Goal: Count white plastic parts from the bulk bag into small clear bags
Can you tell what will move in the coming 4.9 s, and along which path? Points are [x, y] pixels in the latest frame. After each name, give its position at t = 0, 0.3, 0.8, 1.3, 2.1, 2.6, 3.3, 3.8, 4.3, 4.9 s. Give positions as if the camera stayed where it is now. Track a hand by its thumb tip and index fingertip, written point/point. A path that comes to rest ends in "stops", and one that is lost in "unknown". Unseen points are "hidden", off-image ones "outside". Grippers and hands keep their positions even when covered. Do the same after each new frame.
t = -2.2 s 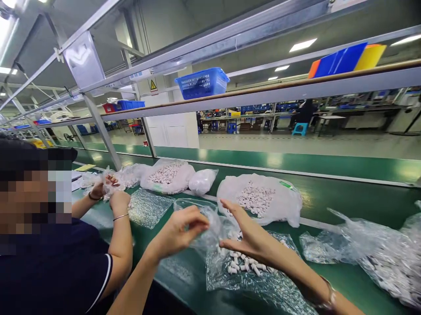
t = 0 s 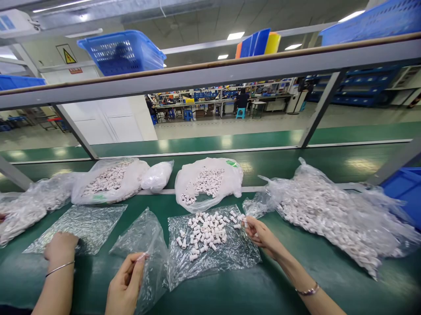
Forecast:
small clear plastic bag: [145, 249] [145, 249] [146, 246] [145, 245] [145, 247] [149, 247] [146, 259] stops
handful of white plastic parts: [246, 224] [237, 228] [251, 216] [253, 214] [239, 219] [199, 239] hidden hidden hidden hidden
handful of white plastic parts: hidden hidden hidden hidden hidden hidden hidden hidden [231, 215] [234, 223]
left hand: [147, 257]/[146, 256] [148, 257]/[147, 254] [149, 254]/[148, 253] [149, 256]/[149, 256] [150, 255]/[150, 255] [158, 237]/[159, 239] [154, 247]/[154, 246] [155, 246]/[156, 247] [154, 248]/[155, 248] [152, 249]/[155, 248]
right hand: [242, 219]/[245, 229] [238, 221]/[239, 230] [242, 213]/[242, 216] [248, 205]/[243, 213] [236, 217]/[234, 218] [196, 243]/[195, 247] [218, 218]/[213, 216] [227, 211]/[227, 213] [223, 215]/[225, 218] [227, 222]/[229, 228]

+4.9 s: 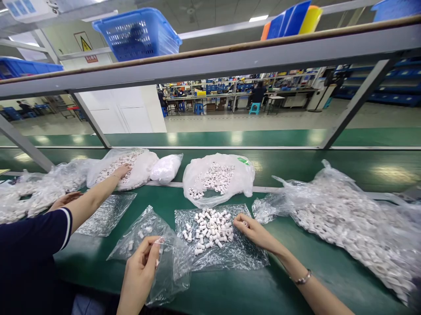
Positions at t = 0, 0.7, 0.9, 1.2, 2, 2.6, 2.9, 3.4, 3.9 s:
small clear plastic bag: [155, 249] [152, 248] [146, 246] [148, 249] [157, 253] stops
handful of white plastic parts: [244, 224] [217, 237] hidden hidden hidden hidden hidden hidden hidden
handful of white plastic parts: hidden hidden hidden hidden [239, 234] [233, 231] [248, 226] [246, 221] [230, 218]
left hand: [160, 241]/[162, 240] [165, 240]/[166, 241] [170, 240]/[171, 236] [158, 243]/[160, 241] [169, 240]/[169, 244] [168, 241]/[169, 243] stops
right hand: [236, 222]/[237, 228] [213, 234]/[215, 242] [167, 262]/[161, 268] [165, 262]/[162, 260] [231, 235]/[232, 233] [231, 231]/[234, 230] [243, 213]/[240, 225] [239, 211]/[236, 218] [228, 219]/[229, 218]

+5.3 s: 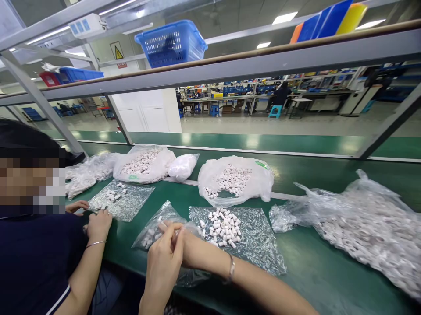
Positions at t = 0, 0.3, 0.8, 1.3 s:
right hand: [167, 251]/[157, 250] [229, 233]/[229, 237] [238, 234]/[238, 236] [239, 231]/[239, 238]

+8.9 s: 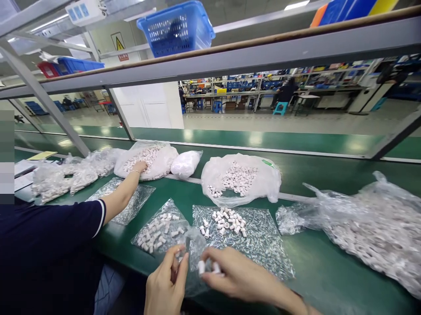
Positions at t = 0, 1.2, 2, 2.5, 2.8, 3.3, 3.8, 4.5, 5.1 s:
handful of white plastic parts: hidden [245, 231] [257, 222] [245, 226] [237, 221] [226, 234] hidden hidden hidden
left hand: [186, 256]/[184, 250] [187, 241]/[184, 239] [183, 244]/[181, 242] [182, 245]/[180, 242] [183, 245]/[181, 243] [183, 242]/[183, 239] [181, 245]/[181, 241] [185, 241]/[184, 241] [184, 243]/[184, 241]
right hand: [204, 267]/[203, 265] [240, 231]/[244, 233] [252, 211]/[247, 220] [239, 223]/[238, 230] [231, 221]/[230, 224] [219, 231]/[217, 238] [201, 240]/[196, 242] [245, 214]/[241, 212] [247, 208]/[242, 213]

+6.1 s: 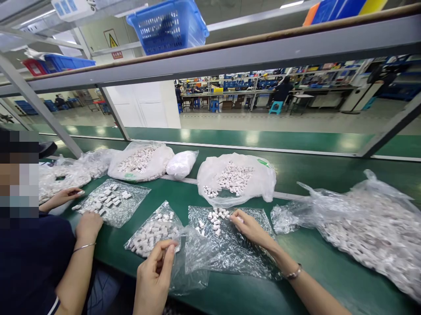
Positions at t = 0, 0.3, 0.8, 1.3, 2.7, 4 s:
small clear plastic bag: [171, 243] [171, 245] [168, 245] [157, 242] [167, 240] [172, 240]
handful of white plastic parts: [237, 219] [237, 227] [223, 231] hidden hidden hidden
left hand: [176, 247]/[176, 244] [175, 247]/[176, 245] [172, 248]/[174, 248] [169, 252]/[173, 250] [169, 232]/[171, 236] [164, 241]/[166, 244]
right hand: [232, 216]/[234, 221] [232, 215]/[230, 225] [223, 227]/[225, 240] [164, 261]/[161, 261] [231, 218]/[229, 213] [225, 209]/[226, 215]

